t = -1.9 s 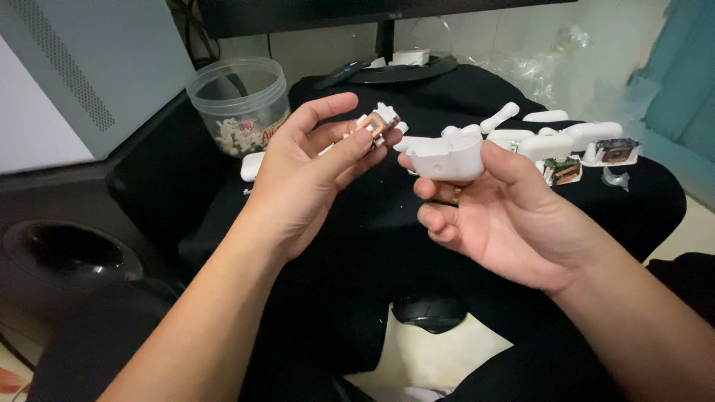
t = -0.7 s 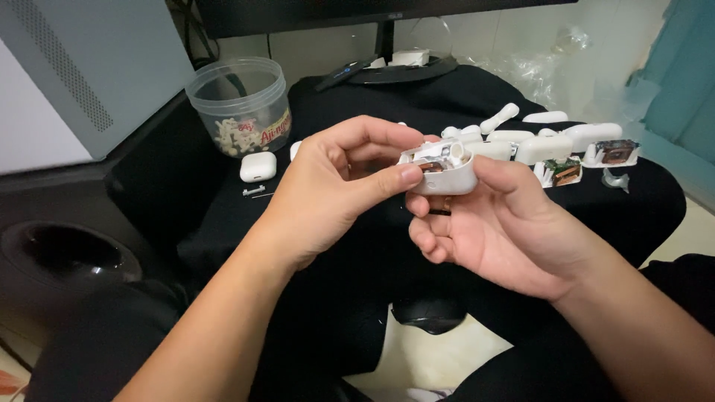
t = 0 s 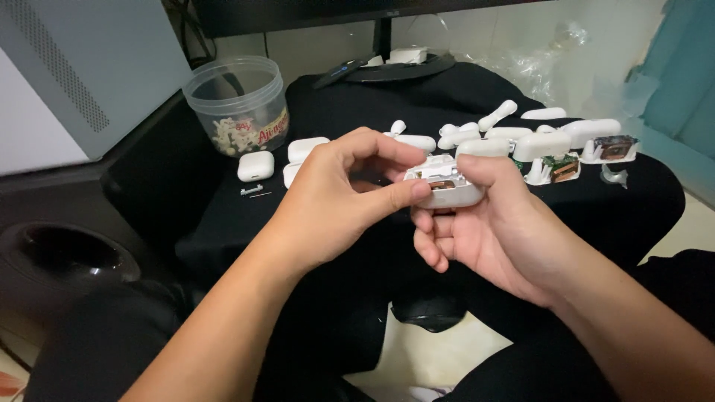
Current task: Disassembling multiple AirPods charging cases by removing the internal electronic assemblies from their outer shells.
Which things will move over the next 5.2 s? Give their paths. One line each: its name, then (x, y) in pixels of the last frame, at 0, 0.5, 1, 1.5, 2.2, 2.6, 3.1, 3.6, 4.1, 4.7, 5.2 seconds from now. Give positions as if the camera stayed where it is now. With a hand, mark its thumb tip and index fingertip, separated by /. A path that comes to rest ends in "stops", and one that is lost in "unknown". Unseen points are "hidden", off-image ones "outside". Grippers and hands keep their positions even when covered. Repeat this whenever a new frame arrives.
white charging case outer shell: (450, 195) (453, 217) (447, 195) (442, 196) (447, 209) (447, 205) (435, 181) (444, 187) (441, 194) (431, 199) (433, 200)
internal electronic assembly with copper coil: (437, 174) (439, 197) (441, 171) (440, 187) (444, 190) (446, 186) (430, 182) (433, 189) (429, 198) stops
left hand: (425, 192)/(423, 165) (433, 199)/(437, 184) (422, 172)/(429, 171) (430, 172)/(431, 181) (422, 182)/(426, 189) (422, 166)/(418, 193) (405, 174)/(423, 161) (421, 188)/(423, 172) (415, 200)/(415, 182) (409, 201)/(413, 190) (410, 205)/(416, 196)
right hand: (457, 156)/(400, 193) (434, 186)/(426, 215) (460, 151)/(412, 193) (446, 189)/(421, 191) (442, 181)/(409, 225) (448, 170)/(422, 216) (430, 186)/(418, 176) (439, 189)/(424, 180) (432, 196)/(425, 189) (431, 201)/(421, 206) (430, 202)/(431, 213)

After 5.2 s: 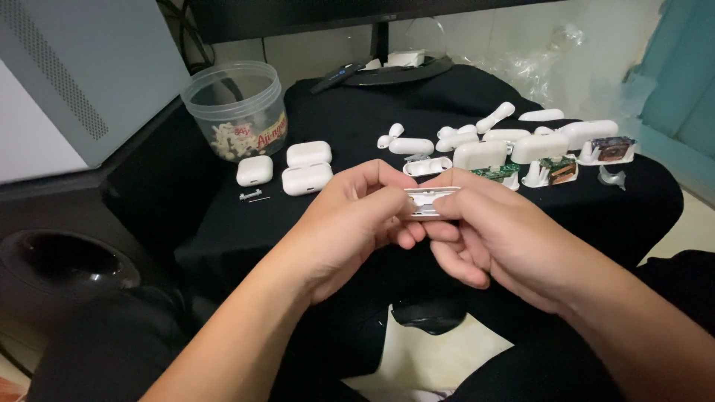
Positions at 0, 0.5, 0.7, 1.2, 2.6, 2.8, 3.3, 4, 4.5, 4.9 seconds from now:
white charging case outer shell: (430, 203) (434, 185) (432, 175) (430, 178) (453, 179) (454, 173) (443, 189) (439, 199) (442, 195) (450, 192)
internal electronic assembly with copper coil: (426, 203) (433, 174) (432, 168) (430, 174) (448, 170) (451, 165) (441, 183) (435, 193) (439, 189) (442, 185)
white oval plastic insert: (427, 166) hidden hidden hidden hidden hidden (416, 146) (436, 177) (442, 176) (446, 173)
left hand: (408, 208)/(413, 199) (426, 199)/(426, 169) (423, 194)/(422, 164) (421, 201)/(418, 166) (410, 178)/(414, 174) (408, 176)/(409, 172) (401, 158)/(418, 157) (414, 181)/(419, 192) (419, 175)/(439, 171) (435, 195)/(439, 182)
right hand: (427, 205)/(428, 216) (459, 165)/(393, 194) (432, 188)/(424, 202) (425, 198)/(413, 170) (474, 157)/(443, 181) (479, 156)/(448, 173) (467, 161)/(427, 158) (480, 150)/(414, 158) (480, 148)/(409, 164) (477, 145)/(403, 157)

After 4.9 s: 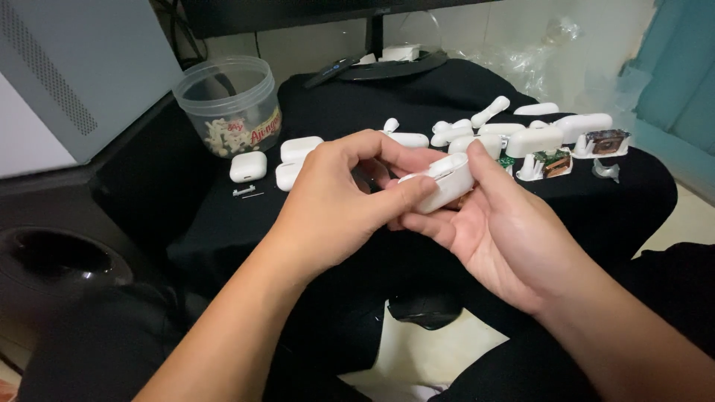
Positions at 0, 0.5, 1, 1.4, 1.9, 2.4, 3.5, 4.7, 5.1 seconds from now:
white charging case outer shell: (442, 186) (442, 186) (468, 178) (462, 175) (446, 184) (446, 190) (455, 189) (478, 153) (485, 144)
internal electronic assembly with copper coil: (435, 180) (438, 176) (465, 169) (456, 170) (444, 170) hidden hidden (478, 146) (484, 138)
white oval plastic insert: (438, 166) (429, 143) (395, 180) stops
small metal hinge: hidden hidden (418, 155) (414, 146) (431, 161) (432, 168) (442, 170) (465, 164) (476, 161)
left hand: (427, 189)/(432, 176) (409, 148)/(402, 159) (392, 145)/(414, 149) (407, 152)/(412, 146) (427, 163)/(421, 157) (425, 177)/(431, 155) (436, 188)/(441, 173) (455, 176)/(458, 173) (469, 170)/(470, 169)
right hand: (470, 139)/(395, 151) (474, 142)/(412, 155) (505, 136)/(432, 149) (500, 131)/(426, 142) (479, 138)/(411, 153) (471, 140)/(409, 171) (473, 141)/(422, 171) (511, 125)/(452, 127) (525, 120)/(467, 118)

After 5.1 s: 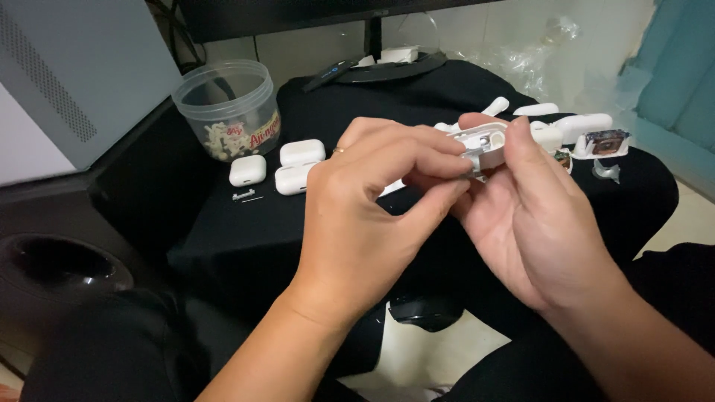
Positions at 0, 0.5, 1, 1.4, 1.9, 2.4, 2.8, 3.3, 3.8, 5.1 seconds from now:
white charging case outer shell: (481, 146) (481, 141) (478, 143) (479, 153) (456, 193) (451, 202) (450, 204) (451, 206) (452, 210) (450, 203)
small metal hinge: (471, 164) (475, 160) (482, 159) (476, 173) (450, 161) (447, 168) (445, 167) (448, 166) (446, 174) hidden
left hand: (465, 174)/(465, 173) (472, 174)/(472, 175) (479, 167)/(474, 174) (467, 182)/(463, 177) (439, 164)/(441, 163) (431, 162)/(438, 165) (434, 163)/(438, 165) (436, 164)/(440, 164) (435, 172)/(439, 174) (402, 159)/(407, 162)
right hand: (522, 122)/(463, 121) (523, 120)/(470, 115) (528, 120)/(482, 121) (509, 121)/(462, 129) (480, 123)/(432, 161) (471, 131)/(407, 188) (471, 137)/(411, 184) (471, 136)/(409, 182) (466, 142)/(410, 194) (461, 154)/(433, 187)

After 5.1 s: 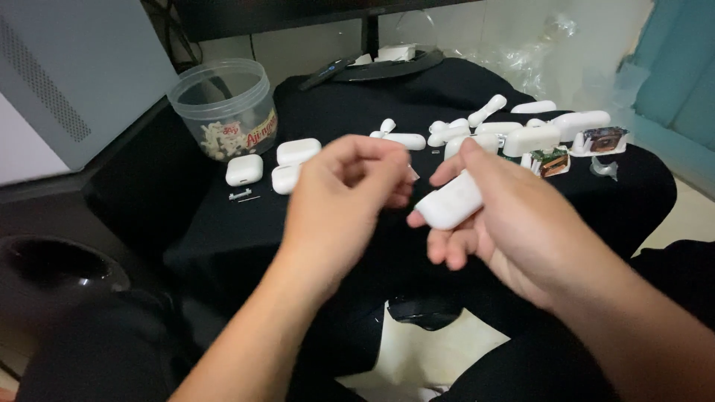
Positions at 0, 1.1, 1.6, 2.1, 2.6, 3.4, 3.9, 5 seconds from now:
white charging case outer shell: (450, 201) (485, 192) (437, 195) (426, 203) (425, 205) (426, 207) (428, 199) (440, 183)
small metal hinge: hidden hidden (404, 181) (414, 196) (413, 197) (414, 196) (416, 191) (419, 170)
left hand: (401, 157)/(406, 159) (424, 204)/(423, 194) (397, 173)/(399, 152) (411, 180)/(410, 170) (409, 182)/(407, 177) (412, 185)/(405, 180) (411, 190)/(396, 154) (423, 178)/(402, 151)
right hand: (461, 151)/(433, 184) (498, 162)/(491, 166) (427, 212)/(421, 177) (420, 213)/(383, 170) (420, 215)/(381, 159) (411, 209)/(376, 171) (414, 207)/(390, 160) (422, 184)/(416, 141)

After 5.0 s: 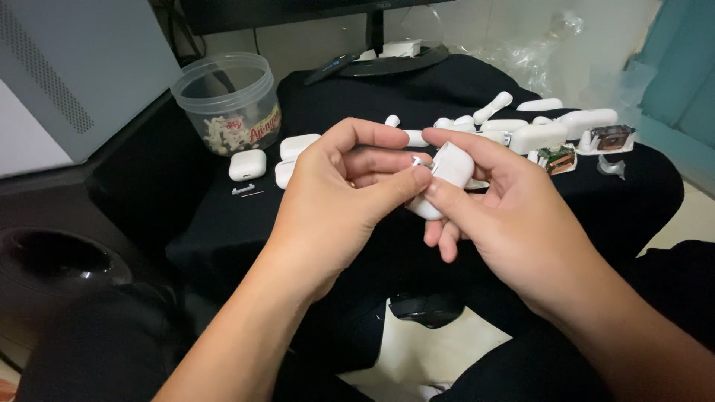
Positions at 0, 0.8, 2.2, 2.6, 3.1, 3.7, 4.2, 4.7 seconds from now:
white charging case outer shell: (445, 179) (447, 169) (457, 143) (458, 138) (460, 137) (455, 143) (451, 149) (454, 139)
small metal hinge: (423, 165) (428, 154) (449, 167) (452, 171) (459, 165) (453, 167) (451, 163) (456, 159)
left hand: (428, 173)/(407, 147) (429, 173)/(409, 136) (438, 187)/(446, 154) (440, 185)/(463, 165) (439, 184)/(447, 169) (436, 186)/(456, 167) (437, 182)/(447, 178) (421, 166)/(426, 138)
right hand: (426, 180)/(420, 136) (438, 173)/(428, 135) (479, 144)/(451, 115) (481, 139)/(456, 120) (479, 139)/(451, 112) (481, 136)/(452, 146) (477, 141)/(452, 140) (494, 132)/(458, 126)

